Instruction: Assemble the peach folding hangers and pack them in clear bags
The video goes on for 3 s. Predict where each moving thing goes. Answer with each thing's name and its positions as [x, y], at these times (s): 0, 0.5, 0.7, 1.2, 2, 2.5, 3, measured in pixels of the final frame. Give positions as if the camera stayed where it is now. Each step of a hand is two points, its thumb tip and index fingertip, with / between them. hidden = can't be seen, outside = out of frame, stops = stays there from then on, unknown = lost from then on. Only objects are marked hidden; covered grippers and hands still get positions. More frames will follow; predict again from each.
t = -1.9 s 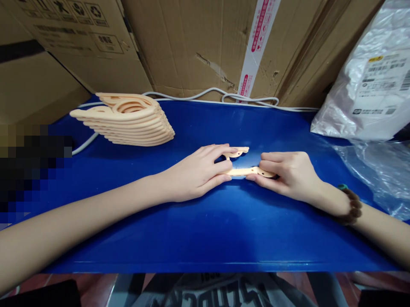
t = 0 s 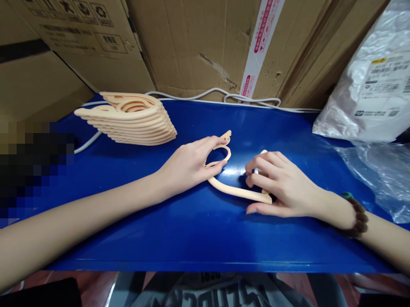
peach folding hanger: [232, 181] [232, 175] [232, 172] [229, 173] [229, 170] [235, 173] [238, 173]
left hand: [225, 161]/[228, 146] [223, 160]/[227, 147] [224, 160]/[226, 147] [224, 164]/[228, 151] [215, 154]/[231, 152] [217, 164]/[233, 150] [230, 187]/[239, 154]
right hand: [246, 213]/[251, 188] [246, 192]/[248, 167] [245, 187]/[246, 170] [248, 187]/[238, 180] [258, 169]/[244, 171] [255, 165]/[247, 155] [246, 195]/[232, 160]

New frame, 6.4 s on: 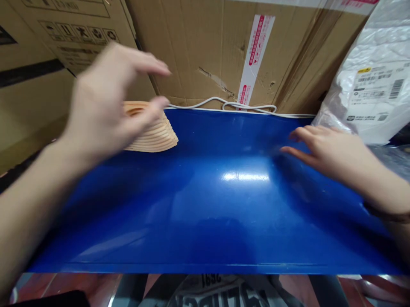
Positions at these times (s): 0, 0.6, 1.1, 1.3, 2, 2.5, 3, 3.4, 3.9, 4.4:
clear plastic bag: [391, 160] [391, 160] [345, 166] [268, 154] [245, 160] [243, 170] [240, 177] [238, 177] [231, 172] [236, 180]
right hand: [284, 151]/[293, 141] [336, 158]/[327, 148] [313, 122]/[310, 113] [286, 150]/[272, 126] [280, 161]/[276, 156] [267, 167]/[261, 156] unknown

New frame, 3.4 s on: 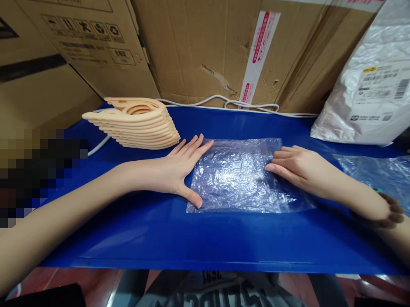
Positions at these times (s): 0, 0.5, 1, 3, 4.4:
peach folding hanger: [131, 109] [131, 109] [131, 109] [142, 109] [237, 160]
clear plastic bag: [240, 176] [233, 171] [238, 178] [229, 171] [229, 171]
left hand: [202, 206]/[213, 142] [200, 204]/[212, 141] [203, 209]/[215, 145] [175, 127]/[166, 103] [223, 177]/[224, 135]
right hand: [266, 168]/[278, 176] [261, 201]/[244, 157] [255, 211]/[237, 160] [284, 161]/[279, 167] [265, 167]/[260, 145]

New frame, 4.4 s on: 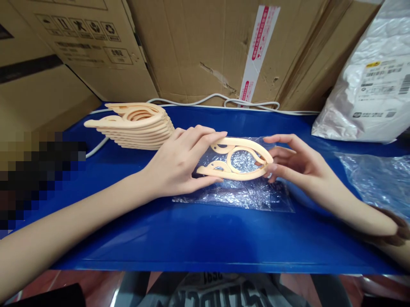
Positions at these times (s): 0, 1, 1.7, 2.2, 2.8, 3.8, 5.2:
peach folding hanger: [237, 159] [304, 135] [252, 156] [240, 151] [228, 150] [220, 150] [218, 145]
clear plastic bag: [233, 181] [232, 172] [235, 170] [235, 170] [234, 173] [229, 171] [229, 171]
left hand: [223, 177]/[224, 135] [201, 150]/[194, 149] [195, 155]/[191, 154] [199, 156]/[197, 145] [217, 163]/[212, 134] [216, 162]/[216, 133] unknown
right hand: [265, 167]/[260, 144] [308, 158]/[306, 102] [263, 171]/[261, 136] [257, 162]/[259, 138] [257, 163]/[252, 142] [257, 170]/[244, 147] [261, 171]/[248, 143]

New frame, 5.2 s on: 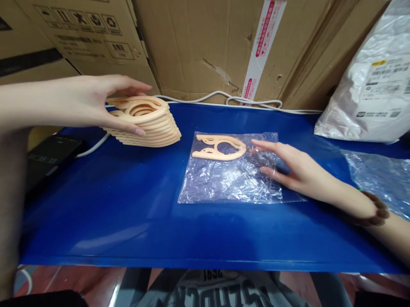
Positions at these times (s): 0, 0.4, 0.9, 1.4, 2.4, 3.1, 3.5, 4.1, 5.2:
peach folding hanger: hidden [184, 112] [233, 176] [241, 174] [313, 157] [254, 175] [251, 174] [230, 174] [216, 173]
right hand: [265, 169]/[252, 141] [276, 162]/[266, 150] [266, 183]/[258, 181] [263, 189]/[255, 153] [316, 159]/[304, 129] [267, 187]/[253, 149] [278, 180]/[260, 150] [260, 179]/[248, 148] [266, 166]/[254, 148]

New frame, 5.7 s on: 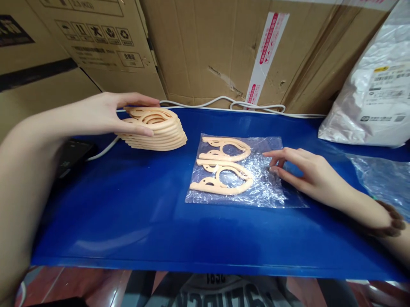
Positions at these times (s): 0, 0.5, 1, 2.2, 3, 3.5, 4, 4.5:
peach folding hanger: [149, 118] [167, 114] [236, 184] [294, 150] [296, 161] [288, 154] [260, 154] [247, 153]
left hand: [156, 129]/[160, 106] [185, 136]/[178, 101] [241, 214]/[245, 158] [218, 165]/[220, 139] [197, 155]/[193, 159] [197, 155]/[193, 159] [195, 156]/[193, 159] [191, 158]/[194, 158]
right hand: [275, 171]/[262, 157] [280, 166]/[272, 160] [267, 194]/[255, 185] [293, 176]/[290, 129] [299, 178]/[285, 141] [295, 175]/[288, 130] [262, 173]/[264, 135] [259, 170]/[257, 135]

